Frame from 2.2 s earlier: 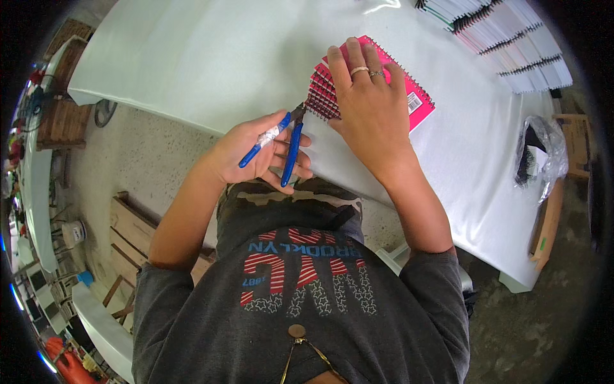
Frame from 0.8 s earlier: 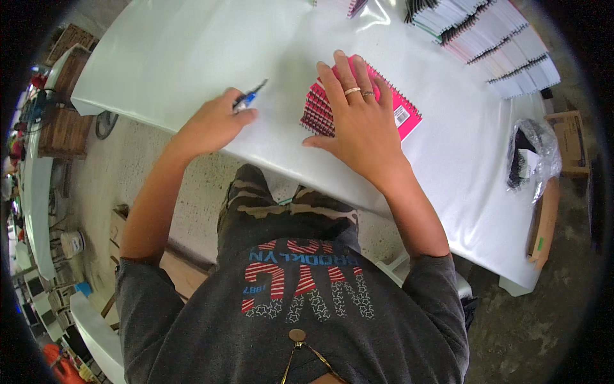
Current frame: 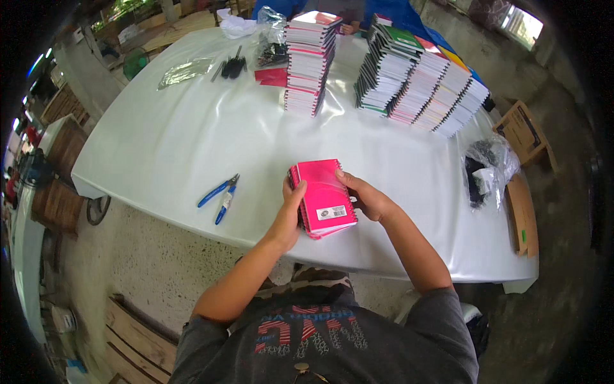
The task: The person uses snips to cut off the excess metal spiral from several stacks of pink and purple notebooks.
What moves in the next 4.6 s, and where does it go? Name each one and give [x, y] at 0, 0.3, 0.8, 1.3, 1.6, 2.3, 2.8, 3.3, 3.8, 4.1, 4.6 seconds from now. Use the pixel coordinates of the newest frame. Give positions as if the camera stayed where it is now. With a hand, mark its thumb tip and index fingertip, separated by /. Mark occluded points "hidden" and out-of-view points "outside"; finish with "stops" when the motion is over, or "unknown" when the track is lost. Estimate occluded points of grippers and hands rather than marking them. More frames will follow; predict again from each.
short stack of pink notebooks: [322, 197] [318, 196] [320, 186] [323, 186] [317, 187] [113, 224] [91, 336] outside outside hidden hidden
left hand: [302, 183]/[300, 174] [301, 181]/[302, 177] [321, 217]/[286, 155] [324, 223]/[311, 166] [338, 221]/[319, 164] [122, 247]/[121, 219] [90, 333]/[102, 334] outside outside unknown
right hand: [335, 172]/[327, 179] [326, 186]/[327, 176] [325, 215]/[346, 151] [301, 203]/[323, 165] [253, 186]/[271, 157] [119, 237]/[130, 215] [95, 328]/[103, 330] outside outside outside unknown

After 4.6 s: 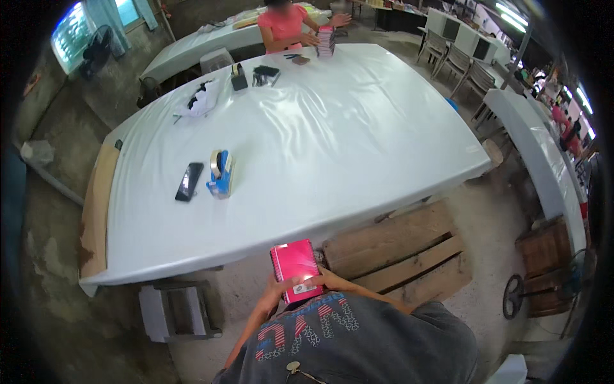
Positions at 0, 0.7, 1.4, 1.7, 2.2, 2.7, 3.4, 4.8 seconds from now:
short stack of pink notebooks: [296, 270] [294, 110] [312, 65] [311, 72] [305, 70] [305, 70] [305, 70] hidden
left hand: [295, 280]/[292, 270] [289, 115]/[293, 121] [310, 62]/[314, 68] [314, 67]/[309, 77] [323, 146]/[316, 137] [262, 283]/[249, 278] outside [343, 342]/[343, 335]
right hand: [303, 283]/[298, 270] [323, 194]/[332, 177] [325, 211]/[332, 197] [332, 207]/[332, 194] [329, 197]/[335, 182] [331, 184]/[337, 172] [276, 261]/[274, 248] outside

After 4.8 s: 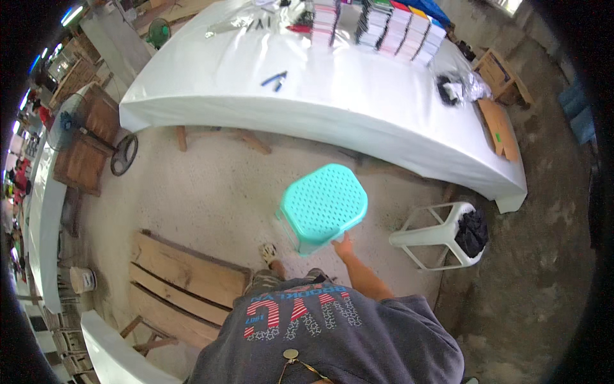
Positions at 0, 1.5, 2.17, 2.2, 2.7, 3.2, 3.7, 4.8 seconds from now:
teal plastic stool: [324, 204] [359, 158] stops
tall stack of pink notebooks: [324, 23] [324, 23] [320, 25] [321, 25] [333, 24] [345, 22] [353, 28] [353, 28]
left hand: [234, 322]/[233, 324] [281, 65]/[281, 54] [314, 59]/[310, 45] [314, 59]/[310, 46] [327, 54]/[320, 39] [339, 50]/[331, 33] [327, 36]/[326, 36] [308, 27]/[306, 28]
right hand: [330, 243]/[343, 232] [319, 137]/[317, 145] [321, 71]/[332, 62] [321, 69]/[332, 60] [319, 60]/[336, 54] unknown

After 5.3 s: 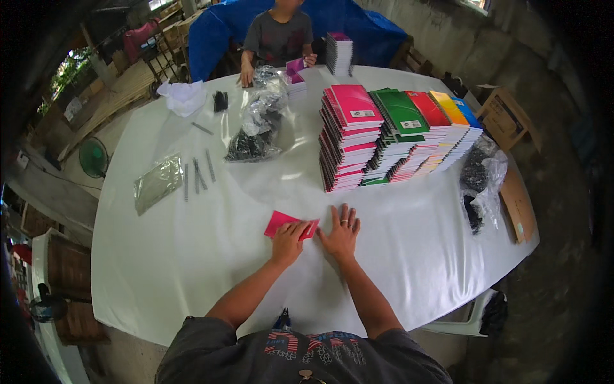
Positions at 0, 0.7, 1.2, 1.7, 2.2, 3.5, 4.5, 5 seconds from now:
loose pink cover with barcode: [296, 228] [261, 262] [265, 276] [275, 294] [279, 291] [296, 295] [250, 256] [144, 210]
loose pink cover with logo: [278, 227] [290, 274] [287, 287] [298, 299] [332, 277] [298, 295] [252, 256] [146, 210]
left hand: [302, 238]/[303, 221] [253, 258]/[253, 262] [258, 266]/[254, 260] [277, 281]/[279, 273] [270, 293]/[269, 291] [282, 285]/[278, 272] [255, 267]/[256, 266] [158, 208]/[161, 209]
right hand: [318, 228]/[335, 207] [295, 275]/[293, 274] [305, 285]/[297, 282] [323, 293]/[309, 293] [329, 287]/[324, 285] [306, 288]/[306, 279] [304, 293]/[306, 280] [305, 295]/[304, 282]

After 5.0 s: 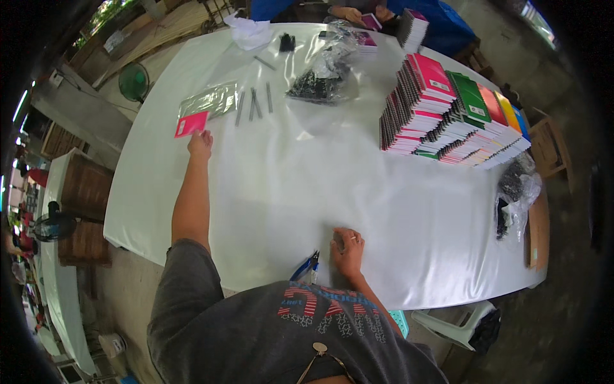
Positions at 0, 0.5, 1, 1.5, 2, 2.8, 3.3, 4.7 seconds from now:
blue-handled snips: [310, 266] [310, 266] [310, 266] [310, 266] [310, 266] [302, 236] [300, 190] [299, 188]
loose pink cover with barcode: [192, 124] [178, 132] stops
left hand: [203, 130]/[206, 130] [295, 169]/[286, 152] [305, 178]/[297, 160] [303, 177]/[296, 160] [302, 183]/[295, 166] [294, 234]/[299, 216] [293, 188]/[293, 173] [293, 188]/[292, 173]
right hand: [336, 244]/[339, 231] [332, 243]/[334, 234] [329, 242]/[331, 235] [328, 242]/[329, 235] [330, 236]/[331, 226] [397, 137]/[396, 116] outside [325, 227]/[339, 200]

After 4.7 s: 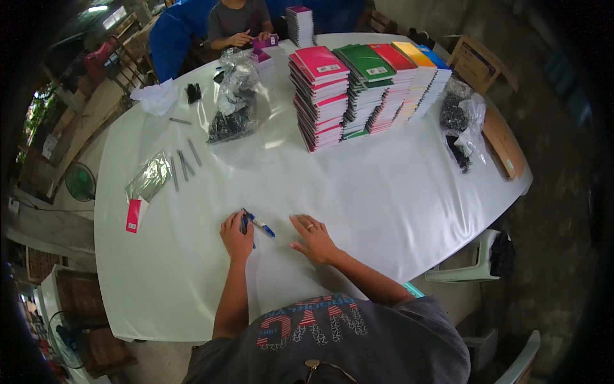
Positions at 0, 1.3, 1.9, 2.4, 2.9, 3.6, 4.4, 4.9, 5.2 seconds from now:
blue-handled snips: [252, 223] [222, 224] [190, 217] stops
clear plastic bag of black spirals: [235, 99] [235, 99] [227, 103] [218, 95] [224, 95] stops
stack of purple notebooks: [300, 27] [300, 27] [300, 27] [300, 27] [276, 80] [262, 104] [355, 210] [389, 217] [406, 205]
left hand: [249, 224]/[241, 212] [219, 226]/[213, 216] [258, 140]/[255, 126] [247, 97]/[246, 97] [254, 82]/[272, 86] [243, 120]/[257, 120] [319, 203]/[330, 197] [359, 200]/[368, 194] [368, 177]/[377, 176]
right hand: [290, 246]/[291, 217] [294, 247]/[291, 226] [277, 230]/[278, 203] [290, 121]/[297, 120] [298, 103]/[296, 105] [281, 137]/[282, 139] [358, 240]/[351, 229] [374, 248]/[368, 236] [366, 231]/[367, 225]

